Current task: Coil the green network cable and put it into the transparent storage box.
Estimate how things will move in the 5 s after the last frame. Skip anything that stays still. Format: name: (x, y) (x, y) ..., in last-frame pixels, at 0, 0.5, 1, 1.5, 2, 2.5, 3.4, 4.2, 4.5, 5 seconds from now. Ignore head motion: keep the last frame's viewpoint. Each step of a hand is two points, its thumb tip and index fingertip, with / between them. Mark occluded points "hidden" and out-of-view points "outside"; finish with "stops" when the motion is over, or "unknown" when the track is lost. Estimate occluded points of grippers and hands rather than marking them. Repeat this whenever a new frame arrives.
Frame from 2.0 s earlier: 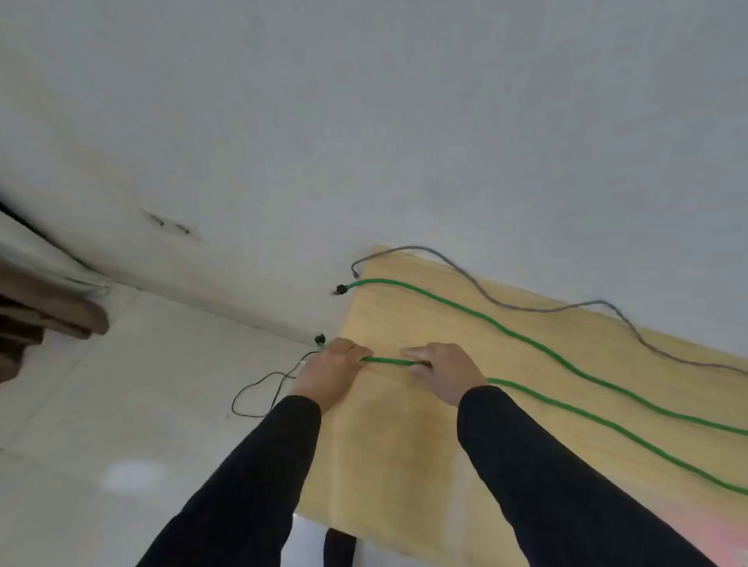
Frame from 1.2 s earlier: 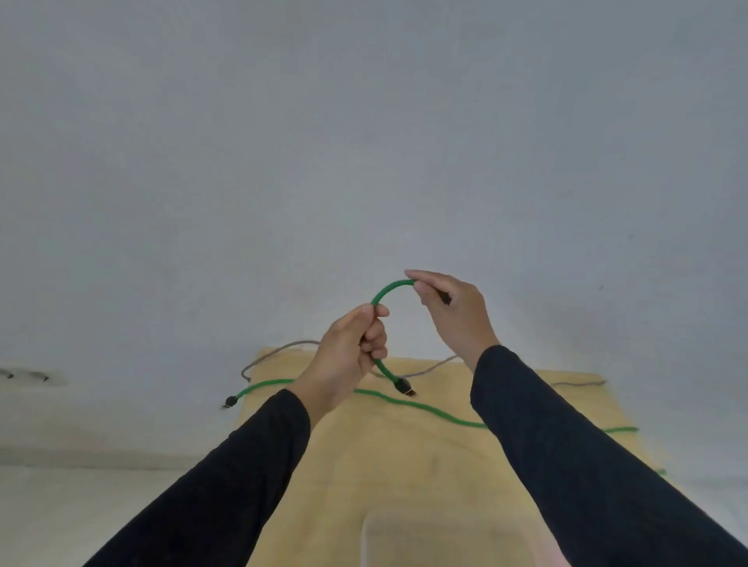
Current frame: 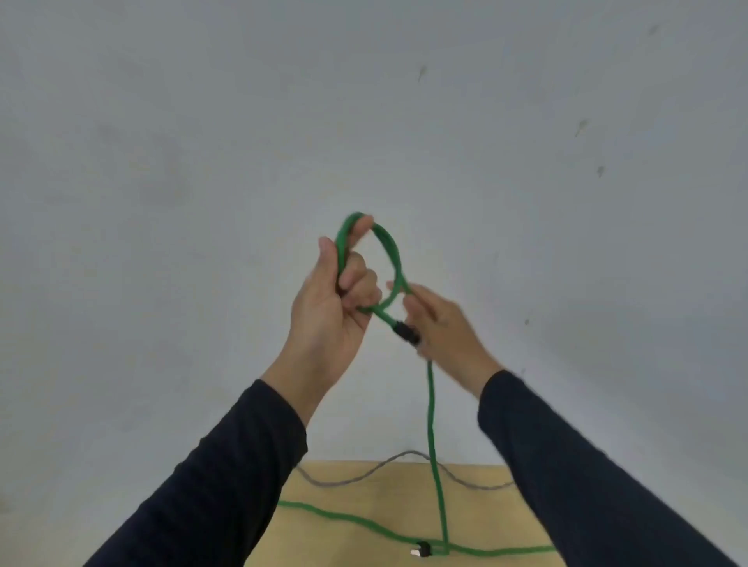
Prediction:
green network cable: (395, 263) (384, 338) (334, 255) (391, 364) (399, 359) (380, 398) (372, 352) outside outside outside
left hand: (331, 236)/(379, 222) (372, 328)/(401, 340) (282, 229)/(352, 217) (395, 321)/(386, 388) (375, 335)/(390, 316) (360, 351)/(388, 346) (335, 326)/(355, 312) outside outside outside
right hand: (405, 297)/(383, 291) (383, 318)/(375, 315) (368, 375)/(351, 375) (371, 377)/(371, 308) (411, 328)/(406, 340) (436, 343)/(417, 343) (403, 342)/(401, 313) outside outside outside

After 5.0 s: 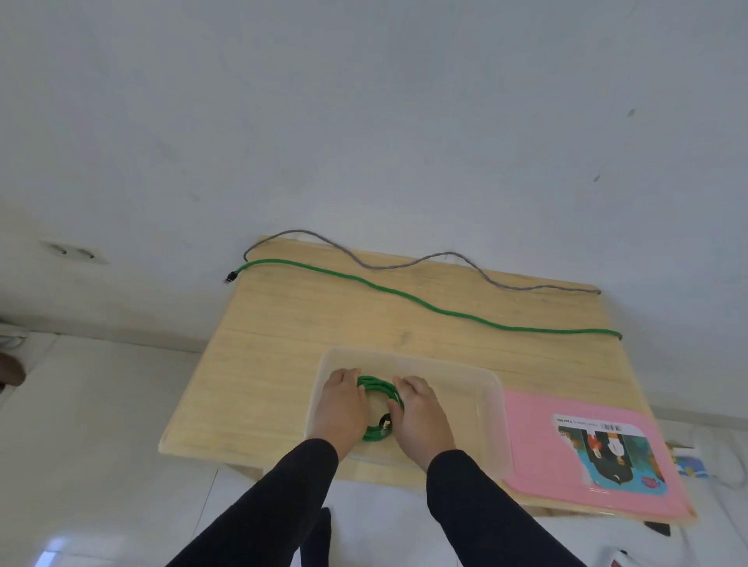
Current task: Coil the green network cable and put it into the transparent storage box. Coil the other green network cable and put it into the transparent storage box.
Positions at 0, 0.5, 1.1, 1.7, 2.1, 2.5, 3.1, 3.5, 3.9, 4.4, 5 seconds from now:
green network cable: (421, 302) (421, 302) (421, 302) (393, 298) (404, 286) (377, 151) (444, 179) (506, 118) (417, 20) (456, 66) (450, 150)
left hand: (356, 378)/(354, 360) (359, 393)/(357, 389) (243, 269)/(245, 257) (259, 261)/(266, 258) (256, 204)/(270, 202) (339, 144)/(355, 145) (472, 104)/(487, 121) (522, 56)/(569, 78) outside outside (468, 93)/(496, 132)
right hand: (391, 397)/(396, 374) (382, 402)/(385, 386) (296, 277)/(302, 259) (297, 275)/(291, 262) (308, 221)/(303, 211) (396, 134)/(385, 116) (477, 154)/(460, 154) outside (435, 113)/(423, 112) outside/(532, 2) (508, 55)/(505, 54)

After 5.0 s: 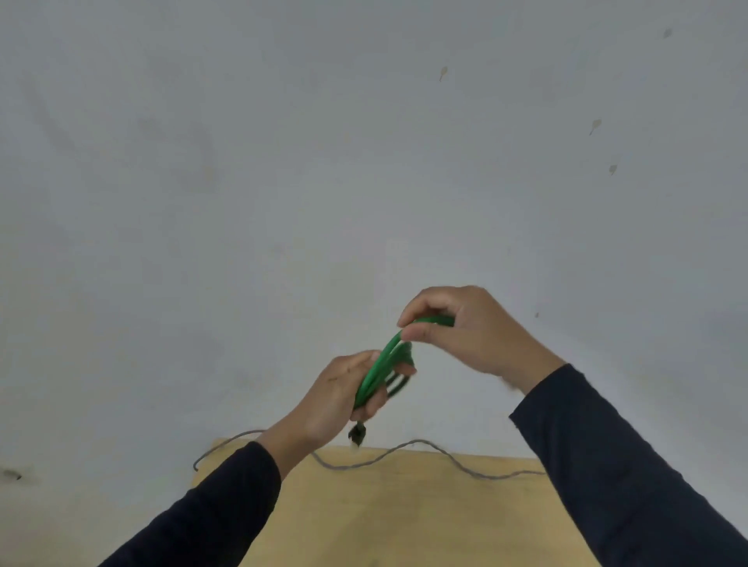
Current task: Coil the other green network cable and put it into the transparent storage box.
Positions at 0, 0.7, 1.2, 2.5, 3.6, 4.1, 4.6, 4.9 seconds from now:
green network cable: (386, 365) (387, 344) (389, 354) (392, 349) (377, 353) (365, 359) (378, 447) (399, 556)
left hand: (377, 349)/(409, 375) (349, 301)/(384, 303) (371, 318)/(399, 305) (365, 313)/(389, 299) (345, 324)/(362, 306) (337, 328)/(357, 311) (351, 411)/(368, 396) (369, 511)/(380, 488)
right hand: (400, 328)/(398, 327) (402, 310)/(388, 296) (413, 311)/(396, 300) (423, 308)/(411, 311) (400, 320)/(389, 323) (380, 341)/(382, 312) (393, 425)/(396, 399) (415, 527)/(411, 496)

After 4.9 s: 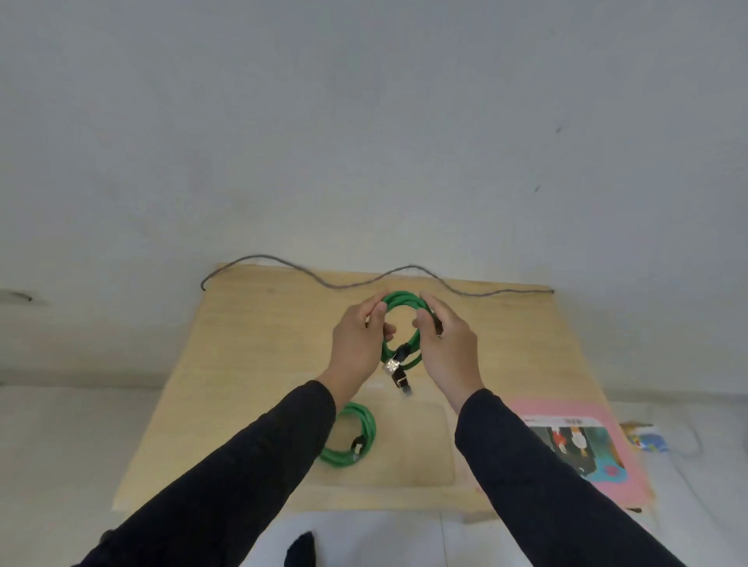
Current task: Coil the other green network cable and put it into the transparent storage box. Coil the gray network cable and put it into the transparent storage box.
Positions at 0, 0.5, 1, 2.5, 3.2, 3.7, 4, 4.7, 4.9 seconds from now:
green network cable: (404, 332) (418, 423) (413, 425) (370, 392) hidden hidden hidden hidden hidden
gray network cable: (380, 277) (380, 277) (380, 277) (380, 277) (357, 309) (375, 284) (282, 195) (397, 148) (365, 178)
left hand: (379, 299)/(388, 285) (399, 404)/(399, 385) (399, 408)/(398, 386) (204, 267)/(205, 257) (203, 265)/(215, 262) (200, 220)/(209, 226) (222, 187)/(235, 197) (367, 57)/(407, 42) (365, 24)/(403, 4)
right hand: (421, 309)/(416, 289) (431, 402)/(428, 388) (424, 416)/(426, 390) (260, 266)/(258, 251) (236, 257)/(238, 263) (237, 196)/(238, 206) (276, 162)/(264, 156) (431, 169)/(412, 154) (404, 210)/(387, 208)

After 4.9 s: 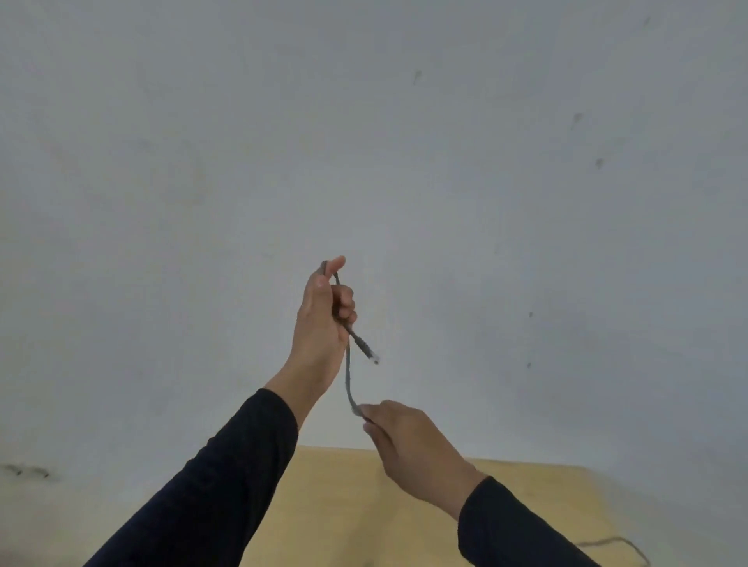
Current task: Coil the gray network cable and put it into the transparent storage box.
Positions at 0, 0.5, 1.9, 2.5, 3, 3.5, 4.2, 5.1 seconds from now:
gray network cable: (348, 368) (409, 326) (383, 336) (331, 268) (395, 349) (356, 307) (407, 356) (404, 364)
left hand: (323, 277)/(350, 263) (376, 321)/(425, 336) (363, 326)/(379, 360) (302, 242)/(338, 235) (351, 310)/(397, 337) (331, 272)/(370, 285) (357, 320)/(378, 313) (355, 326)/(379, 319)
right hand: (366, 417)/(354, 411) (426, 289)/(419, 294) (367, 336)/(364, 335) (332, 382)/(327, 381) (405, 307)/(389, 301) (333, 373)/(334, 380) (402, 307)/(381, 318) (451, 300)/(434, 297)

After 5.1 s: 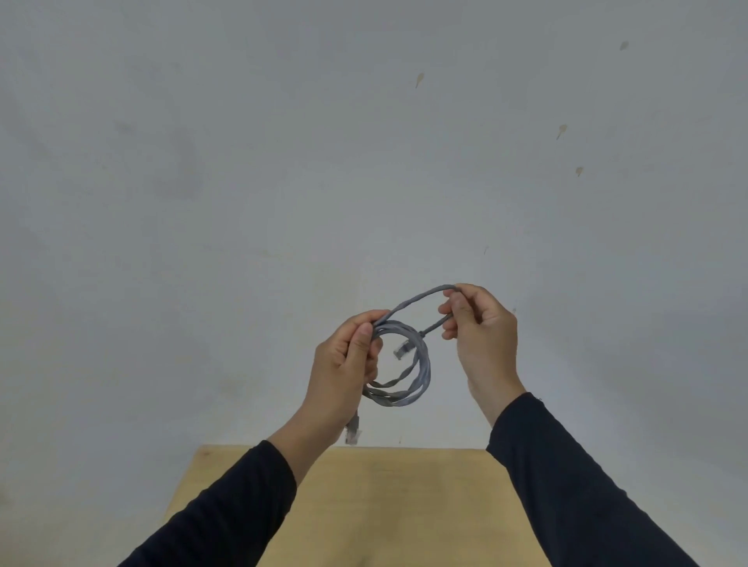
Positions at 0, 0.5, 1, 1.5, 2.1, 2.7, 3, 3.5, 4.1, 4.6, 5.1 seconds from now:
gray network cable: (397, 360) (384, 338) (380, 324) (358, 326) (374, 337) (377, 356) (358, 395) (354, 523) outside outside outside
left hand: (367, 323)/(392, 316) (350, 307)/(372, 296) (346, 303)/(367, 291) (323, 302)/(345, 292) (344, 310)/(369, 302) (352, 321)/(379, 316) (337, 359)/(364, 356) (335, 474)/(362, 473) outside outside outside
right hand: (456, 297)/(441, 293) (406, 338)/(384, 335) (369, 363)/(363, 344) (402, 321)/(389, 327) (405, 309)/(394, 309) (384, 332)/(376, 299) (385, 370)/(366, 357) (378, 486)/(358, 473) outside outside outside

